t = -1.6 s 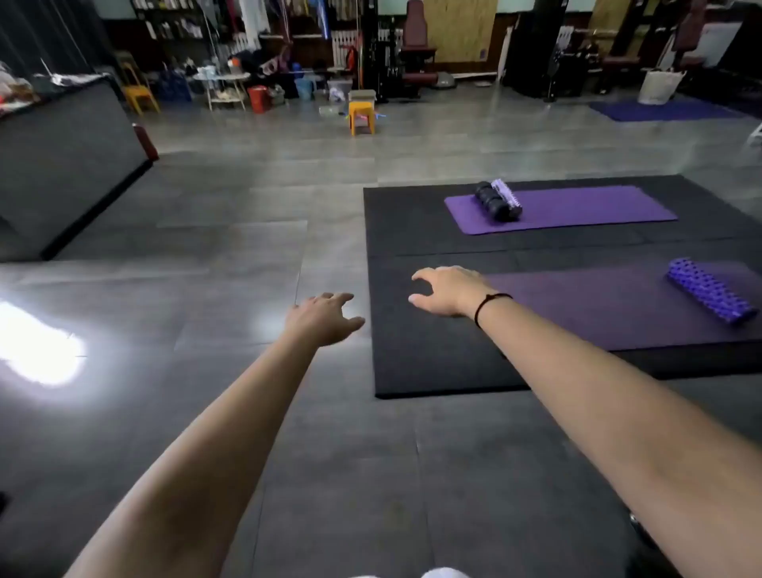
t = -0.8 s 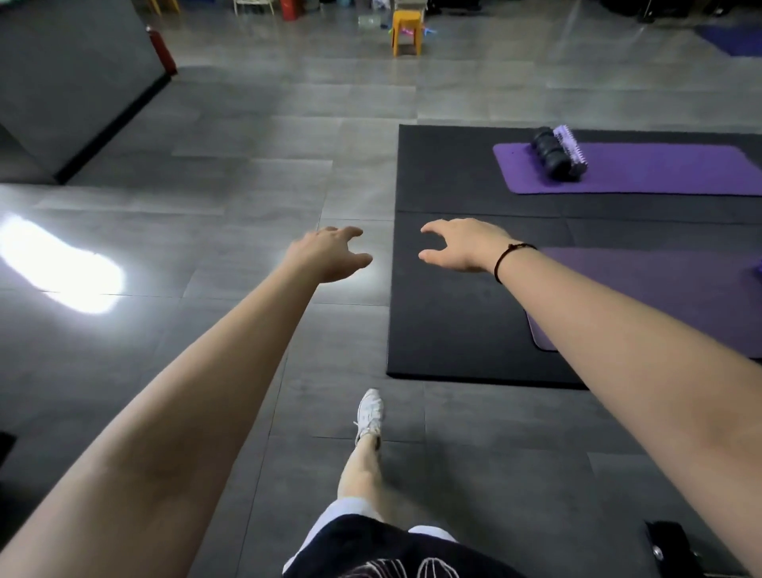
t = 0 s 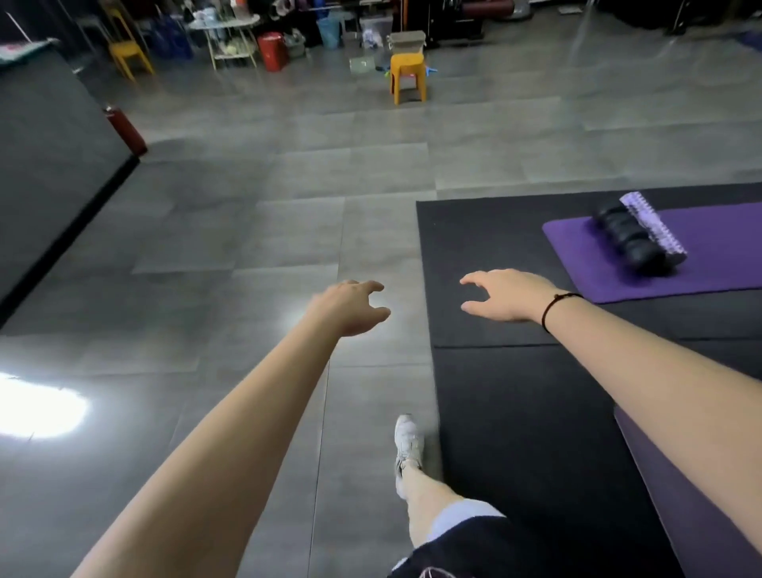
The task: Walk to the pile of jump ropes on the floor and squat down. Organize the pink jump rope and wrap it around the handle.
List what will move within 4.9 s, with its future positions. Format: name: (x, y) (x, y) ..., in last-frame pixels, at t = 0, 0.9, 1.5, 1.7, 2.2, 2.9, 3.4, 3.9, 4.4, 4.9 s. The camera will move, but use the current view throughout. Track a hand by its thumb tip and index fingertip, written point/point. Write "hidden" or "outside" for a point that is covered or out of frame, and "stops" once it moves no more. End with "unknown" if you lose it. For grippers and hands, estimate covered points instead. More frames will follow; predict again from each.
left hand: (384, 307)/(383, 282) (379, 52)/(381, 53) (394, 7)/(394, 10) (391, 6)/(391, 9) outside outside outside outside (396, 5)/(396, 8) (400, 30)/(400, 30)
right hand: (462, 301)/(460, 278) (416, 50)/(416, 50) (422, 4)/(424, 8) (415, 1)/(416, 5) outside outside outside outside (409, 0)/(409, 4) (413, 34)/(411, 35)

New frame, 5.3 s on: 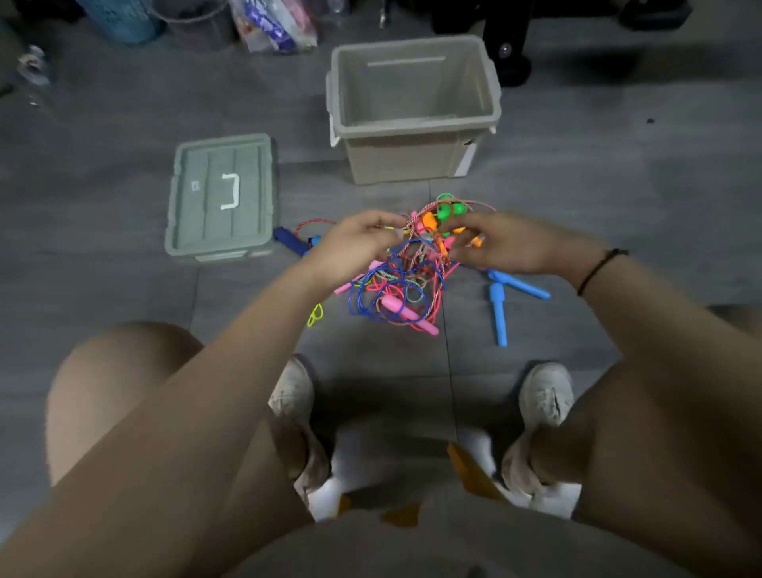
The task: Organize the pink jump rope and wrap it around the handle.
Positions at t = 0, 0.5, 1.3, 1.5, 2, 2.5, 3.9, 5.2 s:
pink-handled jump rope with striped cord: (399, 298) (399, 298) (387, 290) (383, 290) (386, 259) (403, 110) outside outside
left hand: (402, 234)/(409, 224) (401, 284)/(400, 280) (364, 292)/(360, 281) (361, 293)/(357, 283) (363, 256)/(368, 251) (398, 128)/(401, 102) outside outside
right hand: (449, 256)/(437, 235) (463, 250)/(449, 234) (419, 313)/(421, 317) (409, 323)/(414, 323) (398, 299)/(402, 304) (423, 148)/(408, 135) outside/(389, 15) (377, 16)/outside

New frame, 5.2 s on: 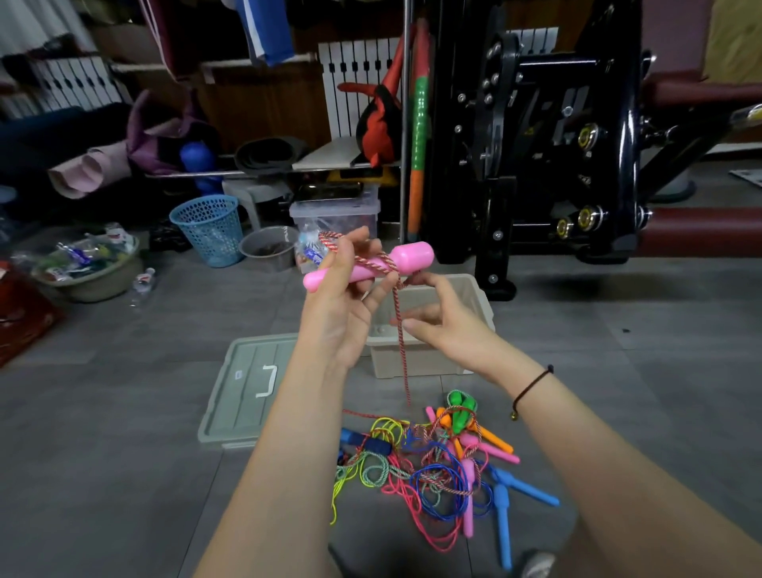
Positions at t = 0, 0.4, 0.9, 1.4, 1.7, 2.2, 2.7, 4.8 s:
pink-handled jump rope with striped cord: (369, 266) (349, 257) (408, 289) (342, 263) (389, 322) (398, 288) (347, 265) (401, 316)
left hand: (348, 238)/(369, 234) (339, 235)/(356, 242) (440, 280)/(441, 297) (337, 239)/(352, 235) (419, 344)/(405, 331) (404, 261)/(416, 272) (341, 238)/(352, 228) (382, 301)/(389, 303)
right hand: (401, 320)/(406, 280) (418, 312)/(406, 320) (439, 266)/(436, 248) (408, 361)/(403, 376) (414, 257)/(398, 258) (420, 334)/(415, 276) (420, 297)/(408, 318) (467, 231)/(458, 236)

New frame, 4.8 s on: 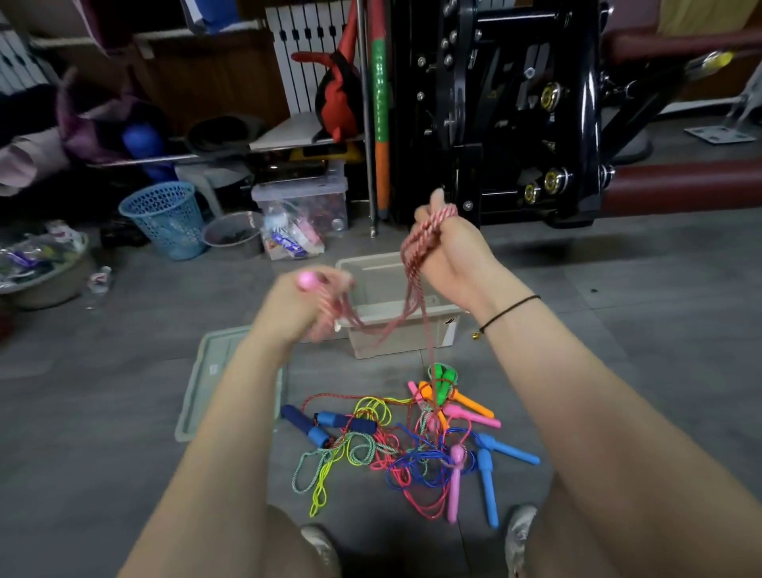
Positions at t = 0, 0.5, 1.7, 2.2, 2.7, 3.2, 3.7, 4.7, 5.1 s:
pink-handled jump rope with striped cord: (369, 292) (392, 269) (392, 330) (382, 295) (428, 299) (430, 327) (374, 287) (395, 310) (408, 287)
left hand: (348, 277)/(355, 279) (387, 278)/(393, 273) (356, 320)/(338, 332) (395, 309)/(415, 285) (427, 327)/(426, 310) (462, 349)/(436, 326) (364, 254)/(373, 252) (409, 306)/(410, 303) (414, 314)/(419, 313)
right hand: (431, 197)/(422, 202) (398, 235)/(391, 209) (420, 235)/(403, 224) (438, 231)/(426, 220) (467, 197)/(450, 186) (461, 191)/(447, 180) (385, 296)/(371, 266) (393, 264)/(377, 273) (410, 237)/(398, 241)

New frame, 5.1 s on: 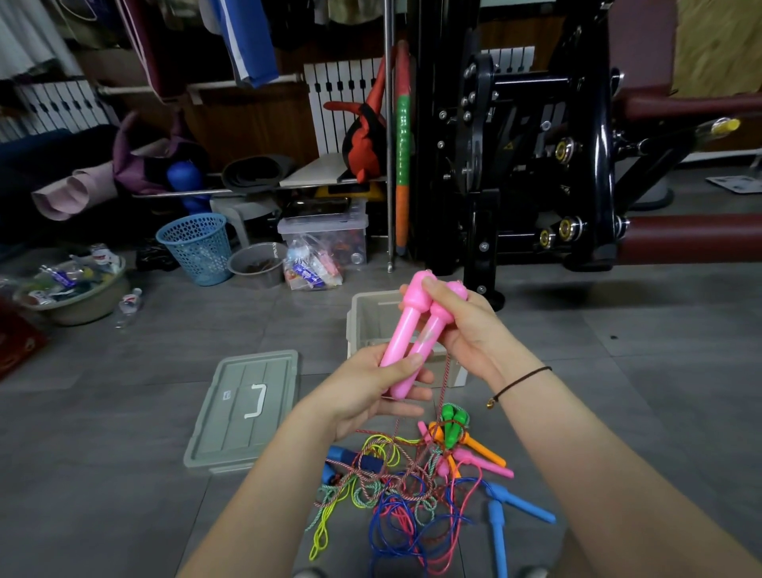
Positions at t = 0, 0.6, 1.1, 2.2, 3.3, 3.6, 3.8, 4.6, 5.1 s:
pink-handled jump rope with striped cord: (419, 331) (404, 324) (409, 325) (394, 293) (370, 302) (371, 296) (394, 325) (411, 373) (412, 309)
left hand: (423, 359)/(429, 357) (405, 351)/(415, 348) (410, 351)/(421, 350) (396, 316)/(414, 322) (378, 318)/(393, 320) (377, 317)/(384, 316) (391, 353)/(403, 351) (384, 389)/(369, 387) (397, 355)/(392, 355)
right hand: (422, 285)/(411, 287) (452, 268)/(424, 299) (455, 269)/(454, 281) (386, 345)/(383, 362) (400, 304)/(389, 315) (408, 327)/(420, 297) (410, 310)/(400, 273) (396, 340)/(431, 353) (404, 324)/(403, 336)

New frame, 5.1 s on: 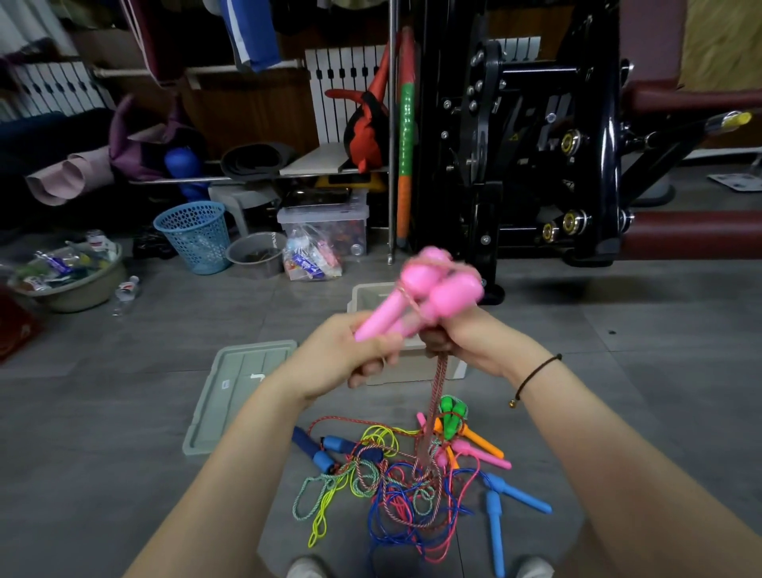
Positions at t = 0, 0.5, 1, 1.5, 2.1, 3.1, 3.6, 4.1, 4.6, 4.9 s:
pink-handled jump rope with striped cord: (419, 298) (379, 311) (437, 382) (388, 277) (434, 370) (392, 349) (400, 305) (343, 294) (402, 341) (327, 268)
left hand: (404, 344)/(399, 344) (371, 333)/(350, 334) (415, 401)/(409, 393) (351, 285)/(352, 292) (415, 345)/(416, 350) (363, 336)/(370, 328) (360, 302)/(362, 288) (311, 295)/(312, 280) (366, 337)/(361, 321) (292, 293)/(291, 284)
right hand: (411, 313)/(410, 325) (388, 338)/(391, 343) (427, 341)/(435, 354) (421, 319)/(413, 330) (424, 318)/(462, 341) (439, 329)/(433, 336) (452, 295)/(452, 307) (395, 338)/(391, 348) (407, 276)/(421, 287) (395, 332)/(382, 346)

